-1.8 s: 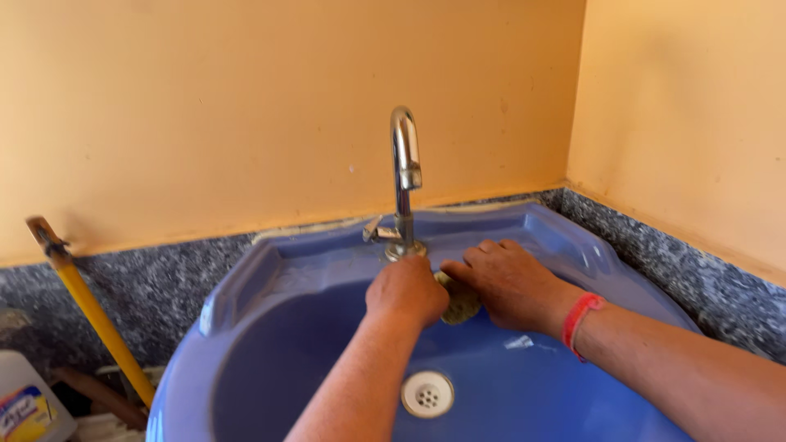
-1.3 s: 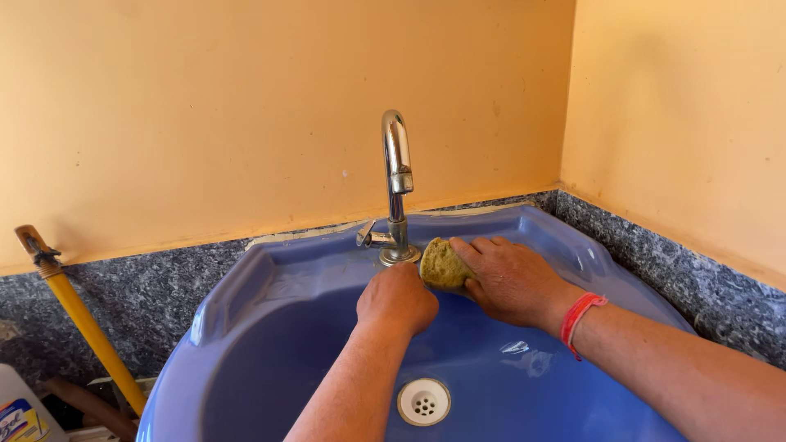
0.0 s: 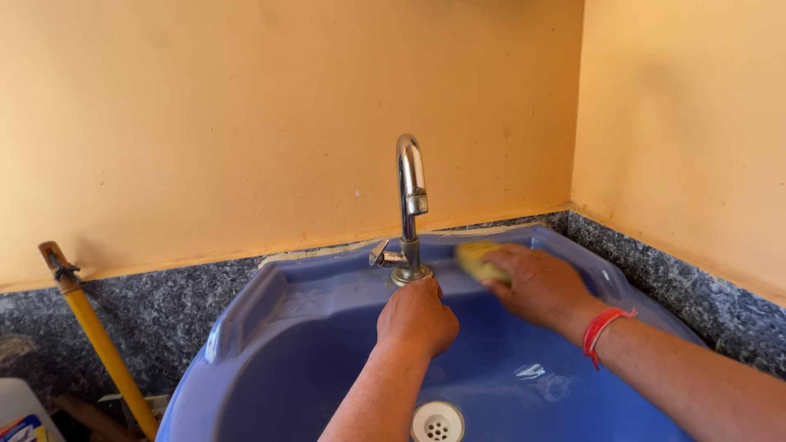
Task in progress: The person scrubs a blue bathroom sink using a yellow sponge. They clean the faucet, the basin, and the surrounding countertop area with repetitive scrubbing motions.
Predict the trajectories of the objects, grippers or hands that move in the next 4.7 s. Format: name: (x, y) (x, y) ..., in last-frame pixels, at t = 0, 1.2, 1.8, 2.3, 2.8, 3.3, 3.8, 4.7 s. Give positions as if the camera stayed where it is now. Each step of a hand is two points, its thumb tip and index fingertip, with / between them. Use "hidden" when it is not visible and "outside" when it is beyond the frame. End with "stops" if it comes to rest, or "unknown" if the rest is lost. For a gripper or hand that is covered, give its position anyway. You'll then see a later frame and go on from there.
yellow sponge: (483, 262) (489, 261) (490, 266) (483, 270) (510, 264) (494, 270) (476, 278) (481, 276)
right hand: (484, 284)/(484, 256) (495, 278)/(495, 256) (493, 293)/(489, 259) (496, 286)/(492, 264) (514, 285)/(519, 265) (498, 293)/(496, 268) (490, 300)/(482, 270) (485, 297)/(483, 270)

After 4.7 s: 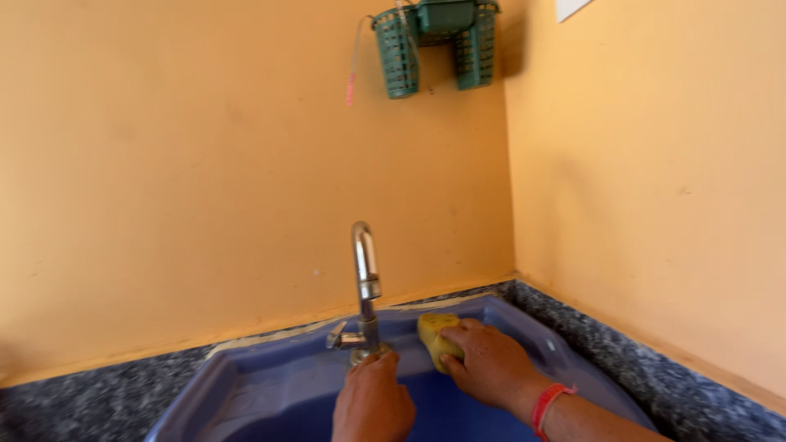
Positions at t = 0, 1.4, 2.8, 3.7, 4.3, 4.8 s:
yellow sponge: (440, 339) (471, 330) (418, 345) (425, 347) (456, 336) (429, 345)
right hand: (445, 361)/(441, 333) (478, 354)/(478, 337) (433, 371)/(424, 342) (445, 367)/(431, 338) (463, 363)/(459, 338) (439, 371)/(432, 341)

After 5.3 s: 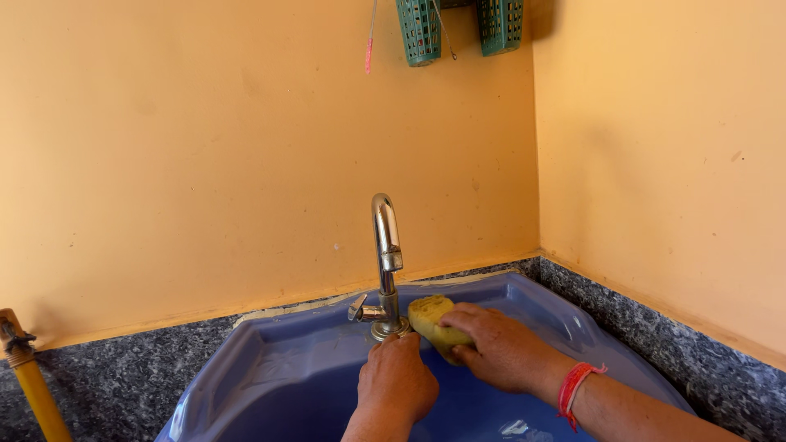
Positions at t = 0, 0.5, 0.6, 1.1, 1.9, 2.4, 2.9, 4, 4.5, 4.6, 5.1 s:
yellow sponge: (437, 324) (463, 318) (485, 308) (476, 312) (450, 320) (455, 314) (490, 303) (467, 316) (491, 307) (476, 314) (453, 326)
right hand: (456, 352)/(443, 324) (475, 337)/(465, 307) (495, 327)/(494, 308) (484, 342)/(481, 316) (469, 344)/(458, 314) (467, 336)/(460, 305) (496, 327)/(500, 305) (476, 342)/(476, 310) (498, 327)/(503, 306) (475, 342)/(481, 313) (465, 357)/(467, 328)

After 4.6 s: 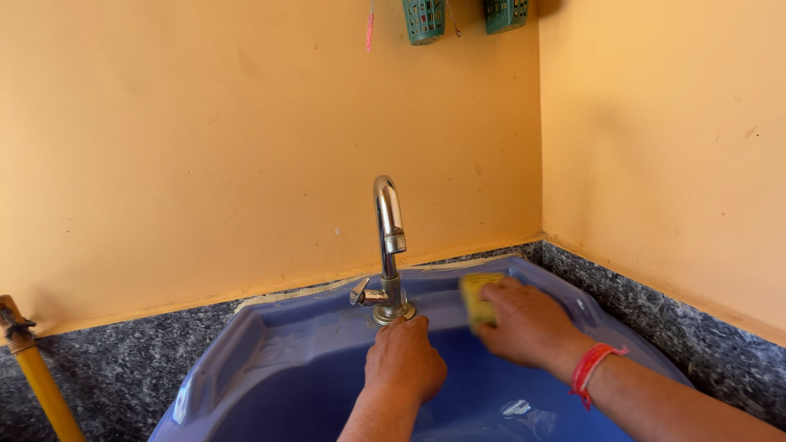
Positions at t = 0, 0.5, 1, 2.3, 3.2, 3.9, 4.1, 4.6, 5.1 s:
yellow sponge: (481, 300) (458, 312) (497, 291) (393, 319) (386, 319) (406, 320) (413, 324) (419, 324) (378, 324)
left hand: (426, 351)/(424, 327) (424, 352)/(422, 337) (425, 352)/(421, 331) (389, 363)/(364, 317) (373, 350)/(358, 316) (402, 361)/(378, 315) (390, 348)/(382, 309) (396, 346)/(396, 316) (381, 354)/(359, 323)
right hand: (480, 328)/(486, 299) (470, 343)/(472, 314) (494, 315)/(506, 296) (479, 317)/(479, 306) (471, 328)/(473, 315) (451, 336)/(456, 321) (447, 332)/(449, 311) (454, 315)/(441, 304) (454, 320)/(444, 305)

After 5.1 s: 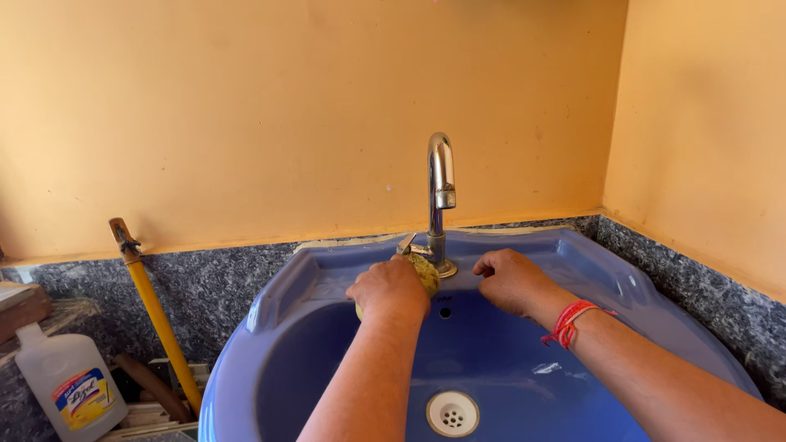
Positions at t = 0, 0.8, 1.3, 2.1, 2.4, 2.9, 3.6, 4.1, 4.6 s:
yellow sponge: (415, 279) (363, 269) (398, 274) (394, 273) (373, 268) (398, 272) (377, 269) (400, 273) (374, 266)
left hand: (415, 305)/(397, 276) (374, 278)/(351, 269) (413, 285)/(383, 264) (407, 286)/(378, 266) (389, 279)/(357, 266) (413, 284)/(382, 267) (392, 282)/(358, 267) (413, 282)/(381, 263) (388, 269)/(357, 259)
right hand: (488, 286)/(479, 272) (482, 288)/(474, 277) (472, 293)/(468, 278) (465, 291)/(463, 278) (466, 290)/(465, 277) (463, 289)/(464, 276) (465, 286)/(464, 275) stops

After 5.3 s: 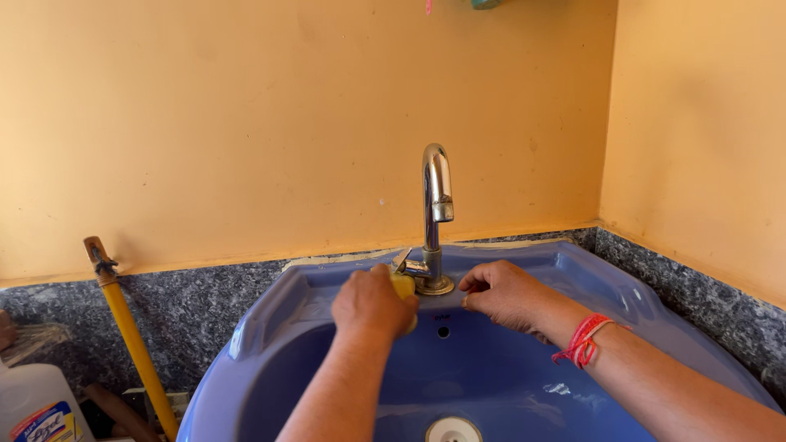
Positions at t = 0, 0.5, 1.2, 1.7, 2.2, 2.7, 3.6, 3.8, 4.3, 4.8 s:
yellow sponge: (400, 292) (376, 284) (402, 289) (390, 287) (347, 278) (347, 276) (345, 273) (355, 272) (383, 271) (387, 268)
left hand: (416, 302)/(382, 281) (388, 287)/(356, 280) (418, 296)/(384, 277) (400, 293)/(370, 279) (361, 288)/(334, 283) (360, 285)/(336, 278) (358, 290)/(334, 279) (381, 302)/(363, 280) (403, 301)/(399, 278) (407, 301)/(402, 283)

